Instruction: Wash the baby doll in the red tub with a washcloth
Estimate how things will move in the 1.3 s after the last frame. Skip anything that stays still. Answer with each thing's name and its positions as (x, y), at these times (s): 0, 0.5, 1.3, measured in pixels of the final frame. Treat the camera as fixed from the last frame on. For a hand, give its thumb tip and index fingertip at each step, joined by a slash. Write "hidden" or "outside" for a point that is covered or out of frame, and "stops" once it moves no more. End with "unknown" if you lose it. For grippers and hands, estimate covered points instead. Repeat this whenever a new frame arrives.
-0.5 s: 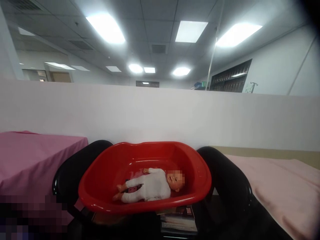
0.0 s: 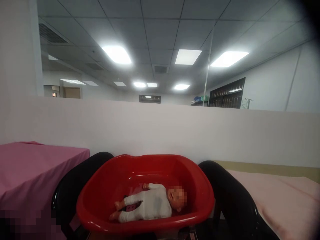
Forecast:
white patterned washcloth: hidden (174, 224) outside
right hand: (141, 222)/(132, 226) (195, 212)/(181, 196) outside

